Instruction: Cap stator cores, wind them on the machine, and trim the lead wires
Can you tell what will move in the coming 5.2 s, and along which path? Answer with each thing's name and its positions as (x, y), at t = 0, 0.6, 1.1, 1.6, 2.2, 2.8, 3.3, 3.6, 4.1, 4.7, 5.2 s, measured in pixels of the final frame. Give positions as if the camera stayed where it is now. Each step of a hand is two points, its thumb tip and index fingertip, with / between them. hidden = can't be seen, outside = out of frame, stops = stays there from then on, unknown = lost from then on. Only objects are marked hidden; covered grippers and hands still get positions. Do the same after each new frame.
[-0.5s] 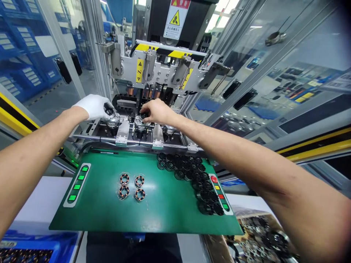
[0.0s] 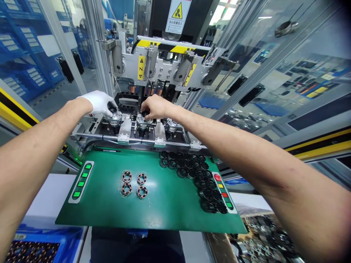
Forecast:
black-capped steel stator core: (112, 109) (116, 116) (112, 108) stops
black-capped steel stator core: hidden hidden hidden (217, 215) (182, 214) (164, 205) (174, 213) (171, 215) (187, 108) (176, 110) (175, 114)
black-capped steel stator core: hidden hidden hidden (248, 230) (244, 239) (230, 228) (220, 224) (217, 221) (232, 116) (209, 116) (207, 119)
left hand: (113, 115)/(115, 108) (121, 122)/(117, 109) (208, 217)/(215, 212) (232, 229)/(218, 207) (198, 226)/(191, 206) (174, 214)/(167, 199) (179, 217)/(179, 204) (175, 219)/(178, 209) (192, 119)/(191, 107) (178, 118)/(178, 111) (178, 132)/(179, 115)
right hand: (147, 119)/(141, 114) (144, 131)/(142, 114) (236, 220)/(233, 213) (245, 236)/(243, 218) (231, 242)/(238, 226) (220, 225)/(225, 218) (216, 226)/(219, 217) (213, 224)/(214, 217) (230, 124)/(226, 113) (208, 122)/(204, 115) (208, 131)/(204, 113)

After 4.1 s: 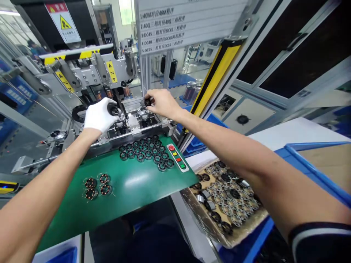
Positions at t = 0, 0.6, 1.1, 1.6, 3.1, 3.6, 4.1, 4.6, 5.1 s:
black-capped steel stator core: (113, 110) (116, 112) (116, 115) (117, 119) (117, 119) (117, 119) (117, 119) hidden hidden
black-capped steel stator core: (149, 102) (143, 106) (143, 109) (143, 113) (143, 113) (143, 113) (143, 113) hidden hidden
copper-wound stator: (90, 194) (90, 194) (90, 194) (90, 194) (90, 194) (90, 197) (102, 252) outside (129, 262)
left hand: (117, 117)/(115, 107) (118, 119)/(118, 112) (123, 129)/(120, 115) (64, 132)/(57, 126) (87, 139)/(85, 129) (99, 198)/(81, 190) (112, 241)/(90, 227) outside/(118, 250) outside
right hand: (149, 108)/(144, 101) (145, 111)/(140, 107) (147, 119)/(139, 105) (141, 118)/(137, 109) (113, 132)/(111, 122) (186, 176)/(180, 165) (187, 176)/(182, 169) outside/(121, 257) outside/(128, 247)

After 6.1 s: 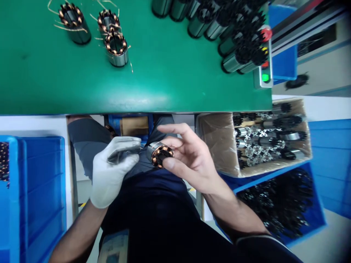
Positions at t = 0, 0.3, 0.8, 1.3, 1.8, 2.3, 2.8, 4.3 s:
copper-wound stator: (160, 154) (150, 155) (143, 162) (132, 164) (131, 166) (141, 178) (153, 173) (139, 159)
left hand: (139, 152)/(138, 150) (143, 153)/(140, 156) (149, 168)/(138, 135) (144, 158)/(132, 147) (154, 161)/(135, 150) (146, 168)/(148, 162) (155, 175)/(143, 155) (155, 184)/(155, 173)
right hand: (158, 167)/(159, 132) (148, 170)/(148, 137) (141, 171)/(139, 135) (172, 141)/(172, 141) (144, 164)/(152, 162) (145, 165)/(146, 166) (160, 169)/(167, 173) (162, 193)/(172, 194)

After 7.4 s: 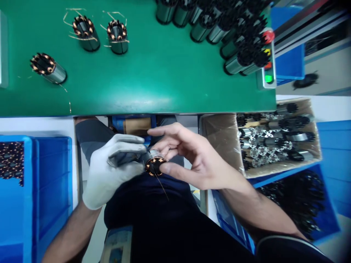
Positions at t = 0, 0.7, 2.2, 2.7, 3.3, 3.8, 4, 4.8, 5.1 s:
copper-wound stator: (154, 163) (145, 166) (142, 178) (155, 175) (151, 181) (151, 174) (151, 171) (69, 103) (75, 71)
copper-wound stator: (117, 36) (117, 36) (117, 36) (117, 36) (117, 36) (117, 36) (117, 36) (117, 36) (115, 49)
left hand: (145, 158)/(139, 154) (145, 163)/(146, 138) (148, 162)/(150, 157) (159, 175)/(155, 163) (157, 176)/(159, 172) unknown
right hand: (157, 173)/(146, 135) (146, 170)/(141, 146) (147, 170)/(152, 165) (159, 170)/(165, 174) (164, 184)/(175, 185) (168, 177)/(170, 178) (167, 191)/(186, 187) (142, 100)/(135, 82) (112, 58)/(110, 55)

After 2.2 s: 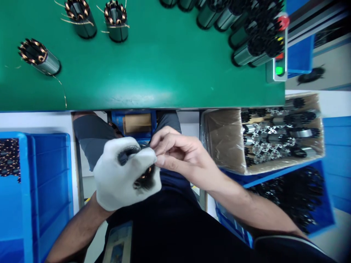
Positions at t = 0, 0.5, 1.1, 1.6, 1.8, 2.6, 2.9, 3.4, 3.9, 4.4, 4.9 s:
copper-wound stator: (144, 175) (158, 172) (152, 179) (153, 172) (153, 168) (63, 95) (69, 57) stops
copper-wound stator: (116, 20) (116, 20) (116, 20) (116, 20) (116, 20) (116, 20) (114, 34) (154, 162) (164, 141) (159, 146) (156, 158)
left hand: (150, 159)/(153, 153) (161, 172)/(157, 160) (160, 174)/(162, 169) unknown
right hand: (150, 168)/(155, 162) (162, 168)/(168, 171) (168, 183)/(179, 183) (172, 176)/(173, 176) (171, 190)/(191, 185) (144, 91)/(136, 70) (109, 42)/(107, 38) (160, 173)/(146, 128) (172, 144)/(161, 122) (158, 166)/(159, 126) (156, 173)/(150, 135)

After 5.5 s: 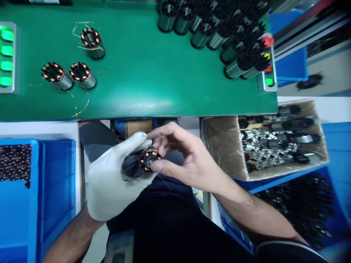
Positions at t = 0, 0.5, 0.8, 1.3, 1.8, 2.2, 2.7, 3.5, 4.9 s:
copper-wound stator: (149, 159) (136, 156) (136, 160) (147, 167) (161, 169) (155, 179) (154, 173) (153, 175) (49, 71)
copper-wound stator: (93, 43) (93, 43) (93, 43) (93, 43) (93, 43) (93, 43) (93, 43) (93, 43) (132, 150)
left hand: (156, 163)/(150, 135) (148, 151)/(136, 139) (153, 155)/(134, 143) (148, 158)/(150, 151) (158, 164)/(150, 154) (158, 182)/(165, 166) (158, 176)/(160, 159) (154, 173)/(161, 164) unknown
right hand: (144, 168)/(146, 143) (151, 163)/(155, 153) (156, 153)/(160, 151) (146, 161)/(151, 158) (165, 165)/(173, 169) (182, 190)/(174, 187) (165, 183)/(185, 185) (178, 186)/(186, 171) (130, 169)/(134, 160)

